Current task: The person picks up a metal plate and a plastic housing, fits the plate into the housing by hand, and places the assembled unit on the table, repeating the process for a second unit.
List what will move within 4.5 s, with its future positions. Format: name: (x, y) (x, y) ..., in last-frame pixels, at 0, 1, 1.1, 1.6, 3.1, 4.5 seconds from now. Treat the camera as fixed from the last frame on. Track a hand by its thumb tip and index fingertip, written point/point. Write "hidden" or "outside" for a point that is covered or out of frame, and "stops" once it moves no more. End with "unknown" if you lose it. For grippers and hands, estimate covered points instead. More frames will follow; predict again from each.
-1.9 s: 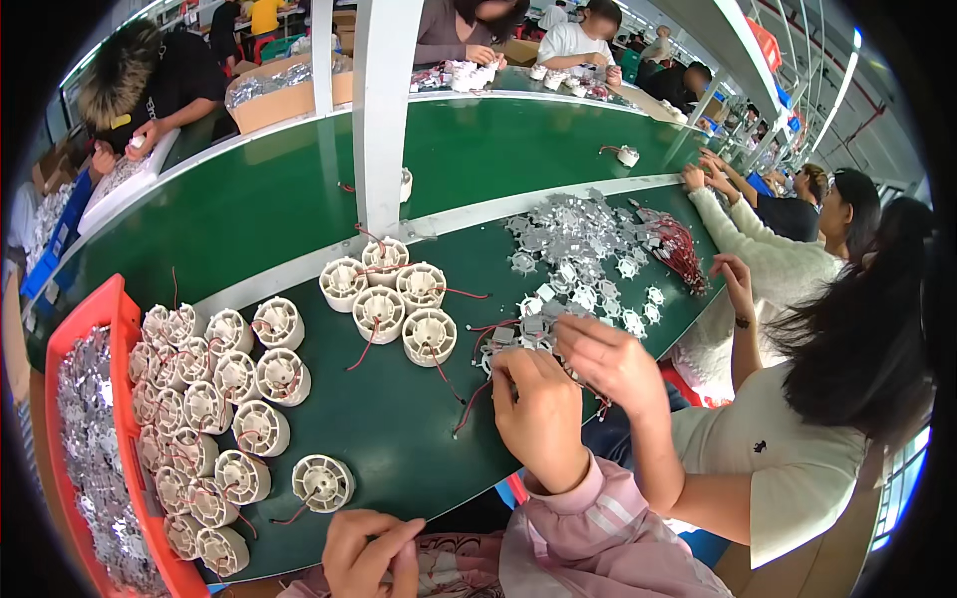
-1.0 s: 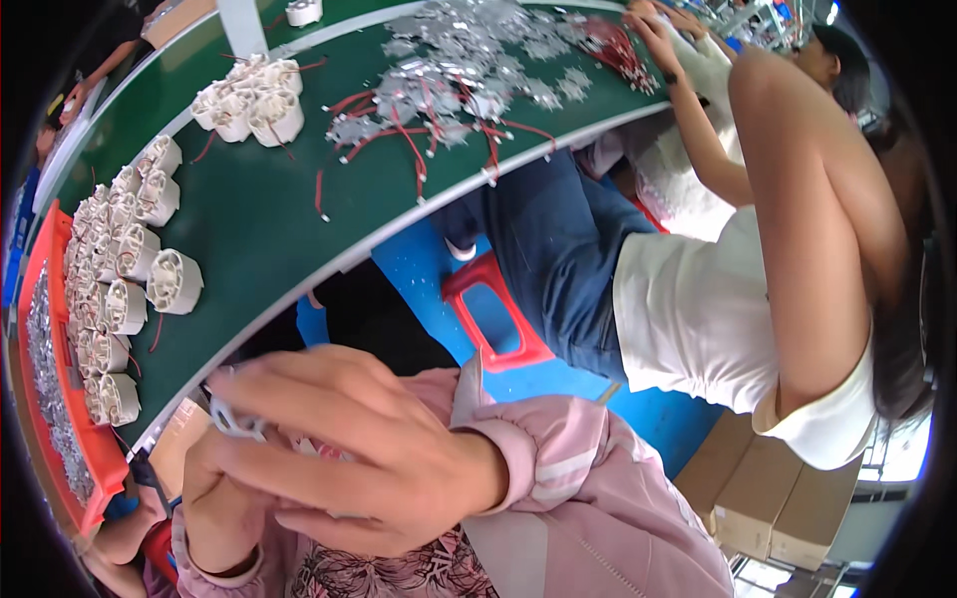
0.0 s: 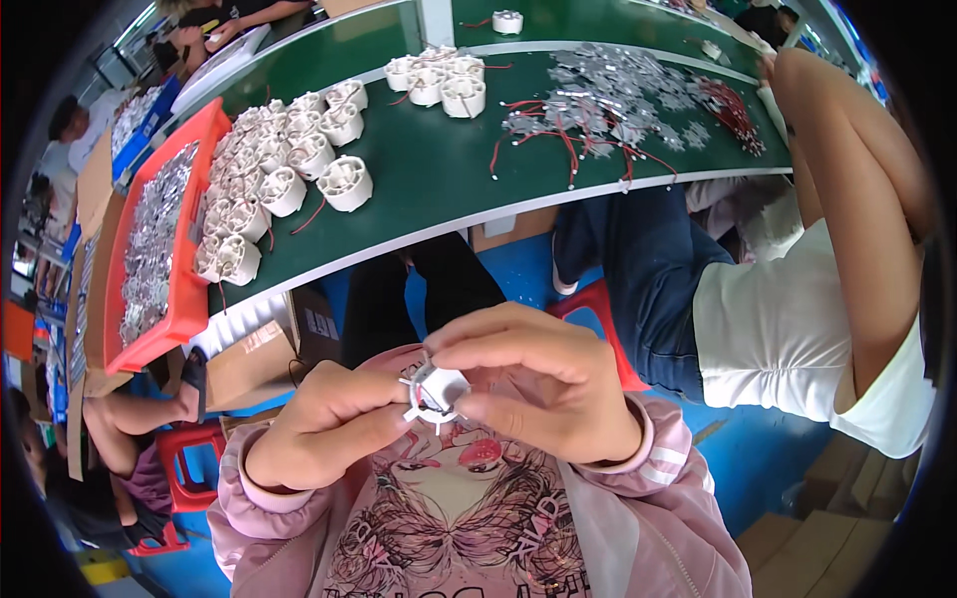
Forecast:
white round plastic housing: (345, 182) (345, 182) (345, 182) (345, 182) (423, 251) (462, 281)
metal plate with red wire: (435, 395) (435, 382) (421, 382) (414, 389) (529, 326) (494, 305)
left hand: (401, 413)/(437, 396) (367, 344)/(356, 374) (341, 313)/(332, 358) (330, 304)/(328, 341) (391, 262)/(362, 199) (376, 257)/(358, 197)
right hand: (465, 406)/(434, 351) (397, 330)/(360, 289) (390, 333)/(361, 305) (368, 333)/(342, 273) (391, 233)/(356, 196) (384, 238)/(374, 206)

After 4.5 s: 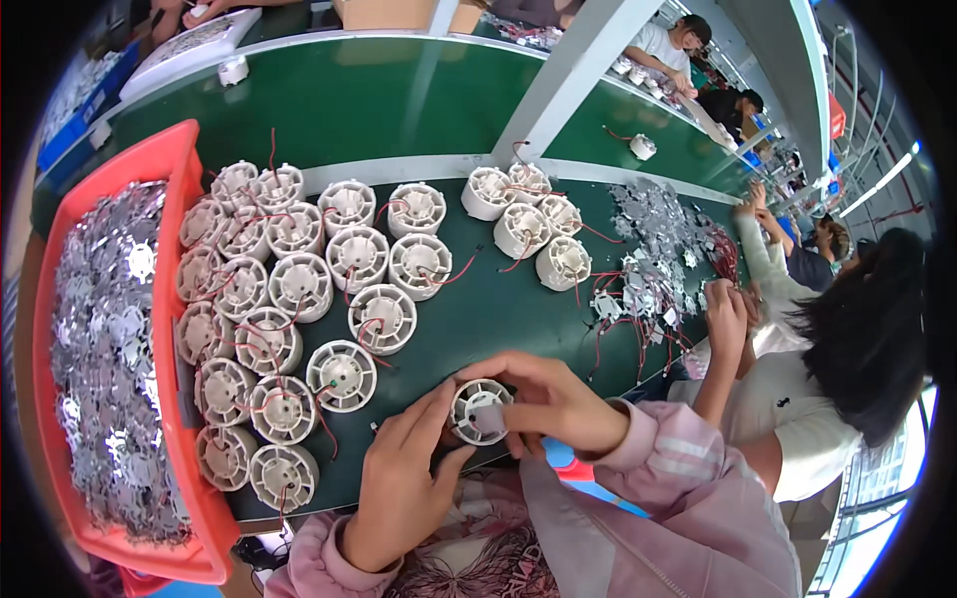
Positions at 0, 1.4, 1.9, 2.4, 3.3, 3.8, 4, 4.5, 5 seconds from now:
white round plastic housing: (480, 411) (434, 109) stops
metal plate with red wire: (484, 413) (435, 100) (435, 100) (435, 100) (435, 100) (435, 100) (435, 100) (435, 100) hidden
white round plastic housing: (522, 230) (522, 230) (477, 395) (480, 407) (486, 375) (486, 375) (486, 375) (486, 375) (483, 386)
metal plate with red wire: hidden hidden hidden hidden (621, 332) (531, 457) (518, 437) (534, 414) (503, 405)
left hand: (466, 450)/(453, 387) (458, 431)/(462, 413) (467, 436)/(474, 402) (440, 438)/(444, 432) (511, 467)/(521, 427) (490, 448)/(528, 385) (475, 432)/(511, 374) (478, 479)/(483, 432) (500, 432)/(456, 368)
right hand: (494, 445)/(469, 397) (556, 207)/(552, 172) (498, 435)/(483, 411) (487, 445)/(494, 409) (637, 333)/(638, 309) (532, 481)/(559, 414) (501, 463)/(521, 406) (533, 448)/(526, 392) (521, 429)/(489, 383)

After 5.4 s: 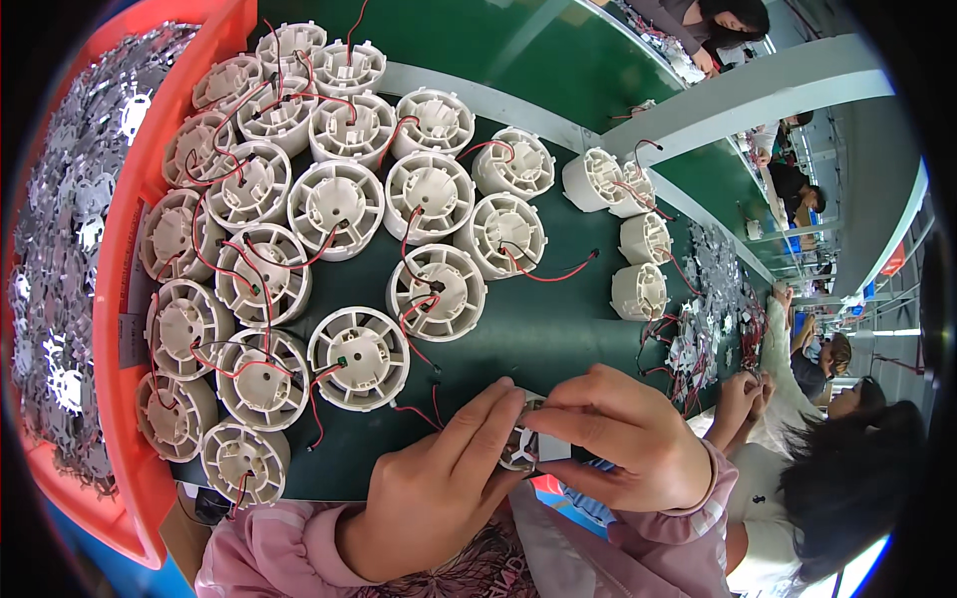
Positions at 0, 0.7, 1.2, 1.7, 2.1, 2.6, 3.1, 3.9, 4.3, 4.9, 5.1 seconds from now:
white round plastic housing: (523, 431) (536, 430) (535, 433) (535, 439) (535, 429) (533, 377) (536, 365) (532, 34) (559, 79) stops
metal plate with red wire: (534, 440) (546, 426) (545, 431) (545, 441) (543, 428) (533, 362) (537, 352) (537, 27) (575, 72) stops
left hand: (503, 478)/(515, 392) (512, 473)/(527, 393) (509, 473)/(521, 389) (511, 486)/(503, 414) (515, 471)/(509, 394) (507, 423)/(516, 362) (502, 408)/(503, 400) (503, 443)/(521, 417) (476, 457)/(499, 420) (463, 449)/(482, 419) (456, 438)/(486, 409)
right hand: (553, 468)/(531, 419) (546, 477)/(541, 426) (556, 450)/(549, 390) (542, 453)/(521, 398) (537, 432)/(518, 385) (522, 439)/(539, 346) (521, 403)/(557, 328) (514, 27)/(540, 5) outside outside outside

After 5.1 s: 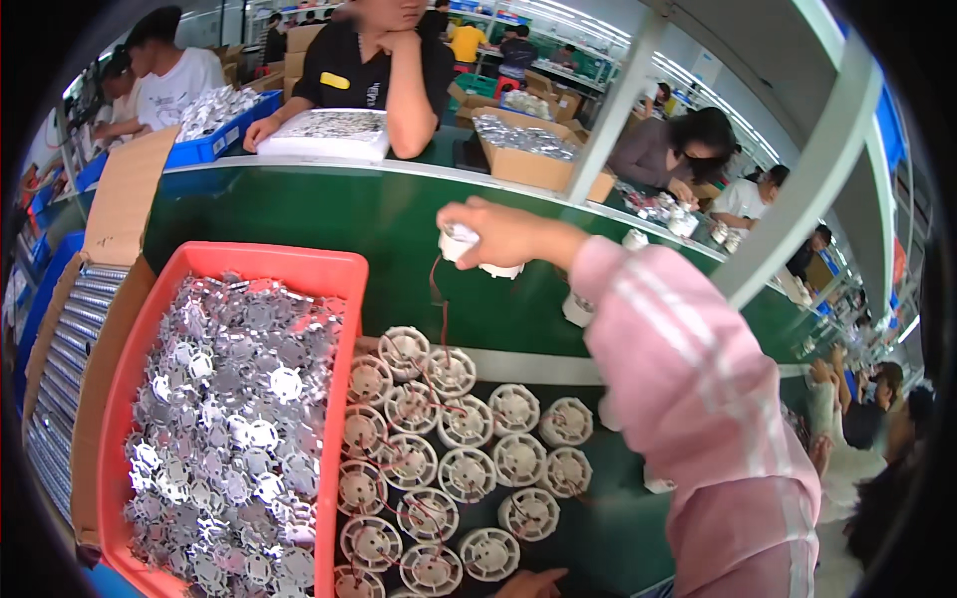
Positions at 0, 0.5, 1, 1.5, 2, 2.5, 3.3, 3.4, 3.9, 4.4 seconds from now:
white round plastic housing: (458, 242) outside outside (605, 587) (597, 570) (594, 565) (594, 565) (594, 565) (594, 565) (594, 583)
white round plastic housing: (502, 265) (573, 386) (627, 491) stops
metal plate with red wire: hidden hidden hidden hidden hidden (703, 517) outside outside (622, 581) (595, 584)
left hand: (544, 588)/(562, 567) outside/(562, 578) (554, 596)/(550, 541) (546, 583)/(557, 565) (532, 585)/(533, 586) outside/(574, 594) outside outside outside/(579, 589) outside/(582, 556)
right hand: (464, 268)/(440, 228) outside/(596, 596) (633, 540)/(672, 500) (566, 595)/(595, 566) (562, 588)/(589, 554) (700, 514)/(706, 510) outside outside/(650, 597) outside/(619, 567) (613, 597)/(596, 564)

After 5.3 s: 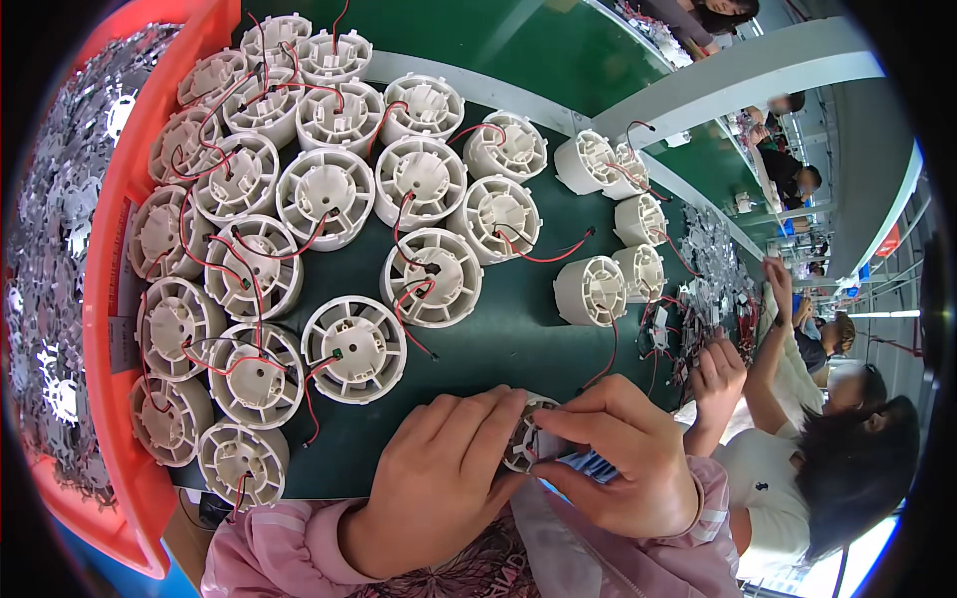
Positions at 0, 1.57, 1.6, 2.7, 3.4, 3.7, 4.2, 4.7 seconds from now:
white round plastic housing: (531, 432) (516, 424) (516, 430) (572, 539) (566, 532) (560, 535) (581, 547) (576, 550)
metal plate with red wire: (535, 437) (524, 434) (523, 439) (568, 529) (563, 523) (558, 531) (585, 535) (581, 541)
left hand: (517, 478)/(521, 393) (492, 466)/(486, 422) (488, 466)/(480, 427) (536, 535)/(540, 486) (544, 538)/(563, 496) (543, 536)/(559, 489) (587, 553)/(577, 498) (602, 566)/(576, 499)
right hand: (544, 478)/(538, 420) (519, 455)/(502, 384) (517, 459)/(501, 385) (559, 571)/(577, 478) (607, 554)/(510, 435) (591, 552)/(510, 428) (628, 562)/(509, 430) (611, 574)/(502, 437)

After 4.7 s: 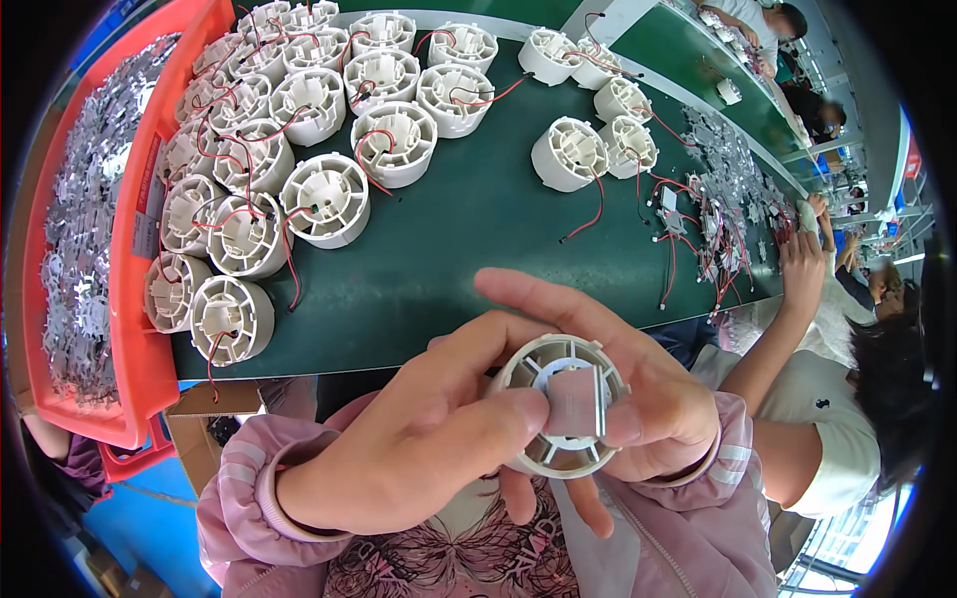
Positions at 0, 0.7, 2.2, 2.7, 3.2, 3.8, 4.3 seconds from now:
white round plastic housing: (559, 407) (515, 344) (504, 303) (518, 309) (548, 343) (571, 368) (574, 396)
metal plate with red wire: (573, 404) (521, 344) (504, 303) (530, 305) (569, 336) (590, 369) (598, 397)
left hand: (574, 397)/(572, 362) (489, 334)/(498, 295) (471, 363)/(463, 282) (522, 362)/(482, 275) (552, 390)/(506, 322) (590, 432)/(547, 359) (570, 434)/(557, 309)
right hand: (612, 446)/(483, 296) (533, 419)/(505, 237) (498, 366)/(494, 246) (538, 322)/(515, 248) (586, 333)/(537, 252) (630, 369)/(514, 264) (704, 431)/(545, 289)

